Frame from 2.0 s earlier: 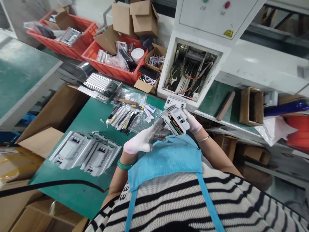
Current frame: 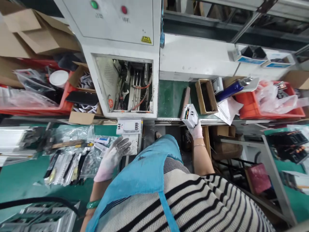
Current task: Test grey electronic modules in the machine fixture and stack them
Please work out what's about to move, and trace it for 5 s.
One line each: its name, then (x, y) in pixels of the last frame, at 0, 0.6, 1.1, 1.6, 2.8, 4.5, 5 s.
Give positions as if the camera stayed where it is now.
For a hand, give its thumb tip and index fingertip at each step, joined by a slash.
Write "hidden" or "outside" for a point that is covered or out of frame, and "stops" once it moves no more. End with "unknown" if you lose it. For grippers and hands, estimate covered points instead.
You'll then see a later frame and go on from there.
grey electronic module: (190, 116) (197, 113) stops
grey electronic module: (129, 127) (129, 127) (129, 127) (130, 126) (104, 155) (94, 164) (102, 161)
left hand: (121, 144)/(122, 137) (124, 142)/(122, 137) (124, 141)/(123, 139) (112, 155)/(115, 151) (105, 164)/(93, 149) (82, 173)/(83, 156) (94, 169)/(86, 155)
right hand: (195, 116)/(189, 116) (190, 110)/(190, 111) (189, 111)/(186, 112) (132, 137)/(130, 121) (122, 156)/(106, 149) (112, 166)/(118, 145) (114, 167)/(108, 152)

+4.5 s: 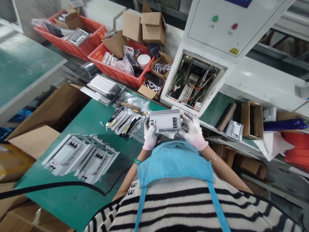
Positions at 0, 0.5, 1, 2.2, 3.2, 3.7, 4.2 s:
grey electronic module: (165, 122) (168, 123) (167, 120) (191, 70) (192, 73) (194, 74) (194, 74)
left hand: (153, 124)/(150, 115) (159, 126)/(149, 116) (166, 123)/(154, 115) (139, 135)/(141, 139) stops
right hand: (179, 129)/(182, 117) (171, 133)/(172, 119) (172, 126)/(164, 118) (190, 80)/(193, 64) (190, 81)/(191, 69) (179, 91)/(178, 86) (163, 104)/(160, 96)

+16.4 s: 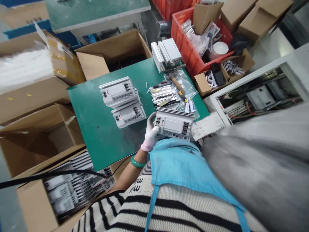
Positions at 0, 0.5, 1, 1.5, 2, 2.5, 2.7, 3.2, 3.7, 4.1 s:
grey electronic module: (174, 124) (160, 123) (160, 125) (167, 126) (168, 124) (166, 123) (162, 126) (162, 129) (159, 132) (153, 129)
hammer with wooden handle: (176, 83) (176, 83) (176, 83) (176, 83) (176, 83) (176, 83) (176, 83) (176, 81) (188, 78) (171, 123)
left hand: (157, 125)/(155, 112) (142, 124)/(148, 117) (141, 125)/(148, 118) (150, 128)/(149, 117) (152, 128)/(150, 118) (167, 133)/(166, 124) (165, 133)/(163, 127) (164, 137)/(164, 132) (157, 133)/(163, 133) (150, 124)/(157, 122)

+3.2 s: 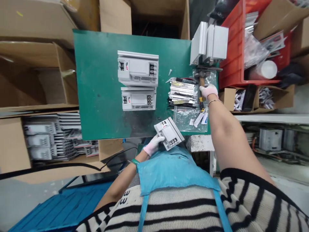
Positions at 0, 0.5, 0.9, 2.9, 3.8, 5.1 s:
grey electronic module: (169, 133) (166, 133) (163, 125) (166, 128) (169, 120) (171, 119)
hammer with wooden handle: (202, 84) (222, 93) (183, 135) (216, 125) (199, 139) (181, 145)
left hand: (165, 138)/(166, 132) (159, 131)/(165, 132) (157, 119)/(164, 119) (164, 131)/(165, 129) (168, 129)/(162, 116) (168, 129)/(163, 116)
right hand: (200, 87)/(203, 88) (216, 99)/(219, 97) (184, 143)/(185, 135) (211, 132)/(211, 133) (198, 146)/(198, 140) (185, 149)/(183, 139)

